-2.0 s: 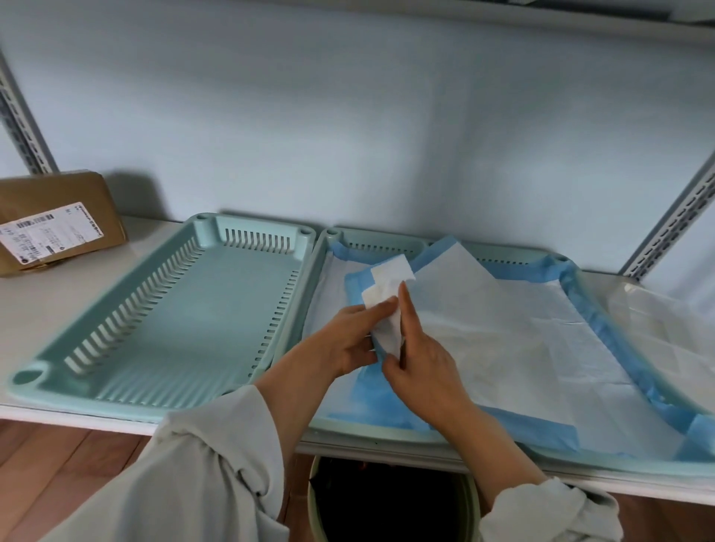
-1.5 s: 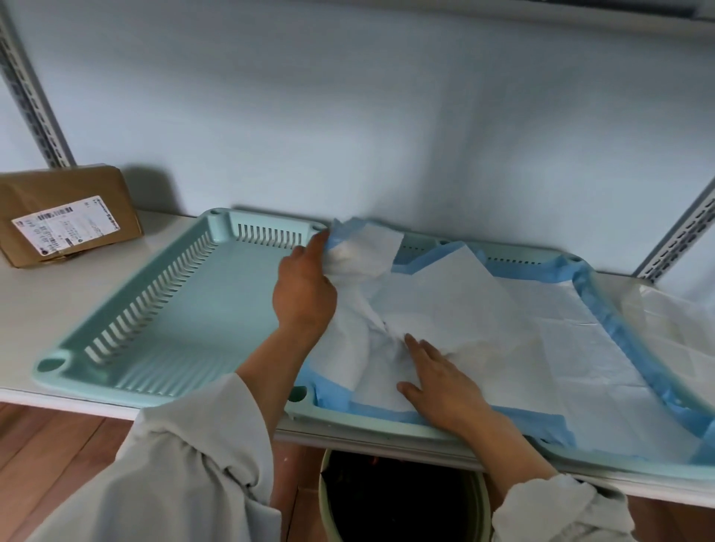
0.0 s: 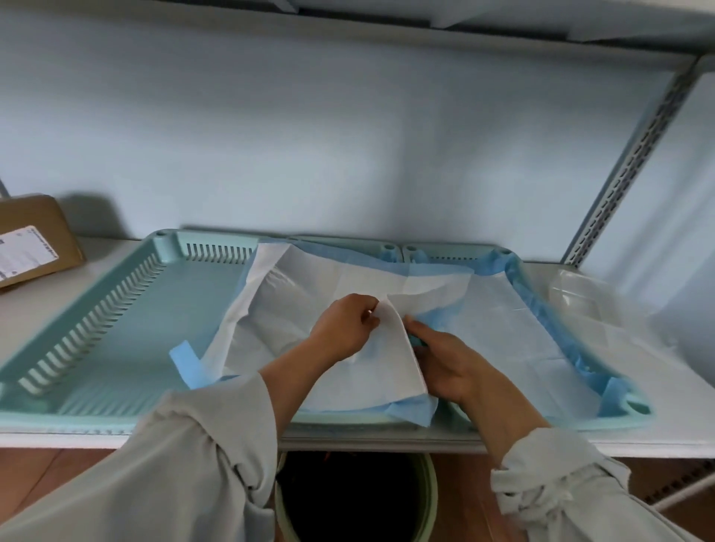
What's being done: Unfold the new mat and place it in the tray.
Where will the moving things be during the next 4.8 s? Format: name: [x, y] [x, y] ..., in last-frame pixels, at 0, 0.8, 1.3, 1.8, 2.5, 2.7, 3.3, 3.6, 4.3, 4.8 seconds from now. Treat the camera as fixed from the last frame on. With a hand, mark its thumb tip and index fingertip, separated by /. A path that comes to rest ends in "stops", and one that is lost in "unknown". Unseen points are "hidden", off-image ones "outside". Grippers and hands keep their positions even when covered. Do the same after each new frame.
white mat with blue border: [330, 327] [319, 349] [299, 339] [320, 342] [289, 349] [288, 354] [305, 354] [322, 348] [339, 359] [331, 357]
left hand: [374, 315]/[374, 323] [345, 299]/[369, 298] [304, 392]/[283, 376] [273, 278]/[273, 268] [305, 303]/[316, 289] [319, 333]/[323, 308] [324, 327]/[320, 292] [350, 289]/[344, 263] [355, 255]/[345, 258] [365, 195]/[365, 207]
right hand: [398, 319]/[389, 322] [393, 335]/[395, 330] [393, 342]/[386, 334] [393, 332]/[392, 326] [377, 314]/[387, 311] [369, 318]/[380, 309] [372, 281]/[374, 294] [386, 254]/[389, 262] [367, 256]/[369, 249] [374, 216]/[390, 206]

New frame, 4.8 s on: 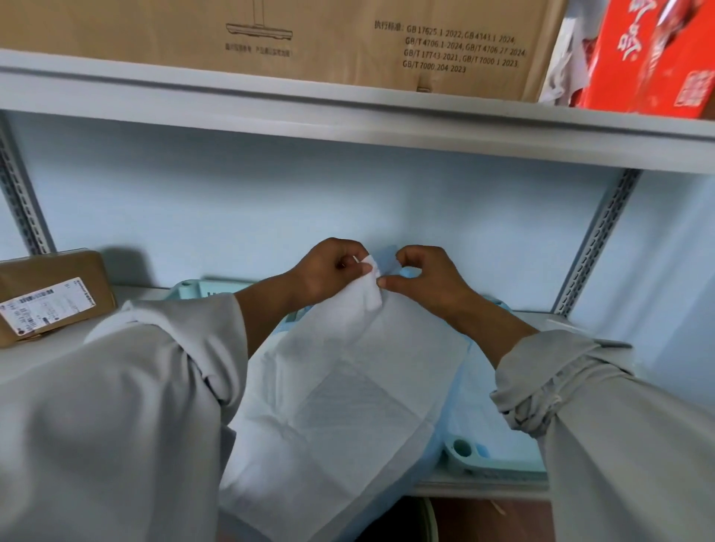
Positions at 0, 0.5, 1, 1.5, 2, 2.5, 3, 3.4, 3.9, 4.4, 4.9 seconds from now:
white mat with blue border: [341, 397] [346, 388] [348, 373] [365, 365] [380, 348] [372, 349] [368, 355] [356, 343] [378, 338] [365, 326] [303, 325]
left hand: [370, 263]/[369, 272] [339, 303]/[342, 313] [342, 284]/[345, 299] [343, 271]/[337, 268] [320, 254]/[333, 235] [356, 259]/[335, 274] [348, 256]/[323, 269] [348, 228]/[331, 257] [318, 324]/[300, 307] [336, 297]/[314, 307] [253, 333]/[253, 340]
right hand: [377, 280]/[389, 273] [391, 273]/[372, 211] [358, 286]/[361, 270] [344, 281]/[353, 256] [410, 247]/[412, 263] [400, 250]/[397, 265] [365, 260]/[370, 267] [360, 232]/[364, 227] [386, 232]/[394, 240] [362, 231]/[369, 235] [321, 324]/[351, 301]

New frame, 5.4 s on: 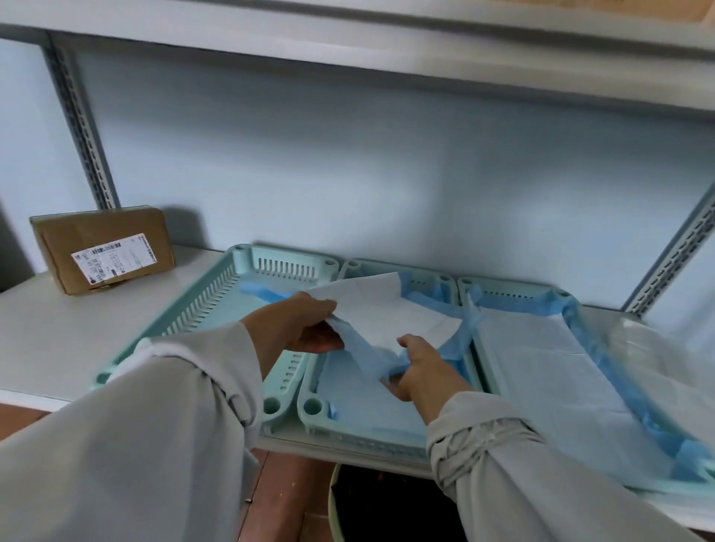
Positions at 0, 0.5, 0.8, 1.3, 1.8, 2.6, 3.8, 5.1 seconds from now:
white mat with blue border: [369, 318] [378, 336] [370, 402] [370, 367] [363, 368] [368, 387] [347, 393] [360, 381]
left hand: [337, 304]/[334, 323] [384, 316]/[349, 370] [414, 362]/[406, 378] [461, 413]/[438, 402] [447, 410]/[421, 409] [427, 381]/[417, 398] [309, 321]/[317, 306] [318, 315]/[311, 307]
right hand: [389, 341]/[388, 349] [406, 354]/[420, 355] [414, 417]/[426, 417] [450, 400]/[445, 409] [472, 390]/[473, 390] [434, 365]/[449, 377] [418, 359]/[424, 372] [408, 369]/[418, 368]

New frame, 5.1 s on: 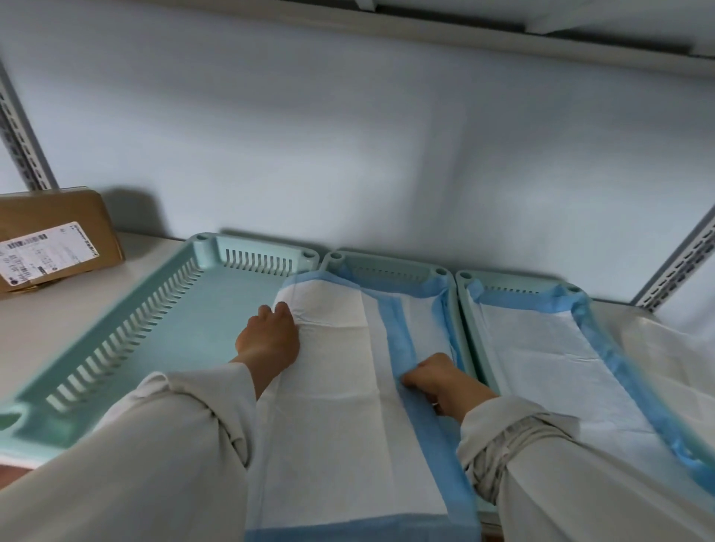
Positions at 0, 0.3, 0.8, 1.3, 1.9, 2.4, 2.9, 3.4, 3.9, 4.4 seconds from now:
white mat with blue border: [341, 402] [341, 401] [342, 404] [339, 398] [347, 423] [328, 407] [220, 301] [196, 327] [183, 332] [179, 348]
left hand: [289, 323]/[282, 313] [340, 346]/[335, 317] [359, 397]/[353, 364] [295, 406]/[277, 355] [233, 421]/[243, 379] [219, 428]/[253, 397] [120, 305]/[160, 284] [103, 375]/[112, 350] [65, 376]/[90, 361] [50, 381]/[74, 355]
right hand: [398, 386]/[410, 382] [416, 376]/[423, 377] [400, 407]/[422, 404] [416, 408]/[433, 399] [444, 468]/[455, 429] [396, 456]/[390, 431] [252, 349]/[265, 308] [225, 358]/[237, 350] [242, 374]/[220, 362] [245, 406]/[242, 392]

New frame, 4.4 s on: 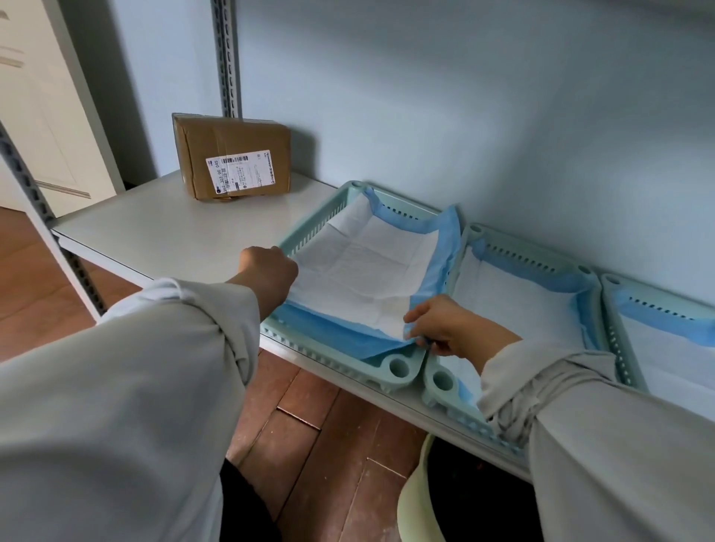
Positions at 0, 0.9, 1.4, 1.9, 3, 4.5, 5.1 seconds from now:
white mat with blue border: [363, 274] [364, 278] [364, 284] [361, 290] [372, 294] [349, 272] [349, 272]
teal plastic tray: [520, 324] [520, 324] [520, 324] [520, 324] [520, 324] [520, 324] [523, 340]
left hand: [271, 273]/[281, 258] [326, 346]/[309, 293] [355, 296]/[345, 270] [350, 259]/[349, 245] [378, 233]/[365, 211] [431, 339]/[418, 323] [429, 341]/[426, 320]
right hand: [412, 337]/[403, 325] [382, 356]/[383, 355] [362, 325]/[352, 296] [369, 285]/[373, 260] [369, 247]/[378, 229] [468, 425]/[459, 387] [467, 422]/[458, 390]

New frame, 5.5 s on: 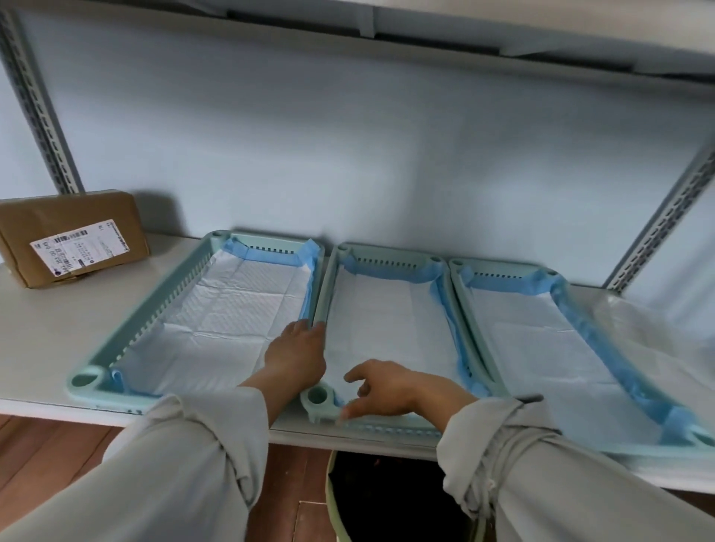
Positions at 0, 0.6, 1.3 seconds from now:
teal plastic tray: [391, 335] [401, 340] [407, 346]
teal plastic tray: [547, 358] [566, 361] [573, 368]
left hand: [317, 350]/[323, 320] [421, 433]/[432, 416] [440, 417]/[436, 401]
right hand: [338, 408]/[344, 372] [555, 449]/[538, 424] [549, 438]/[530, 394]

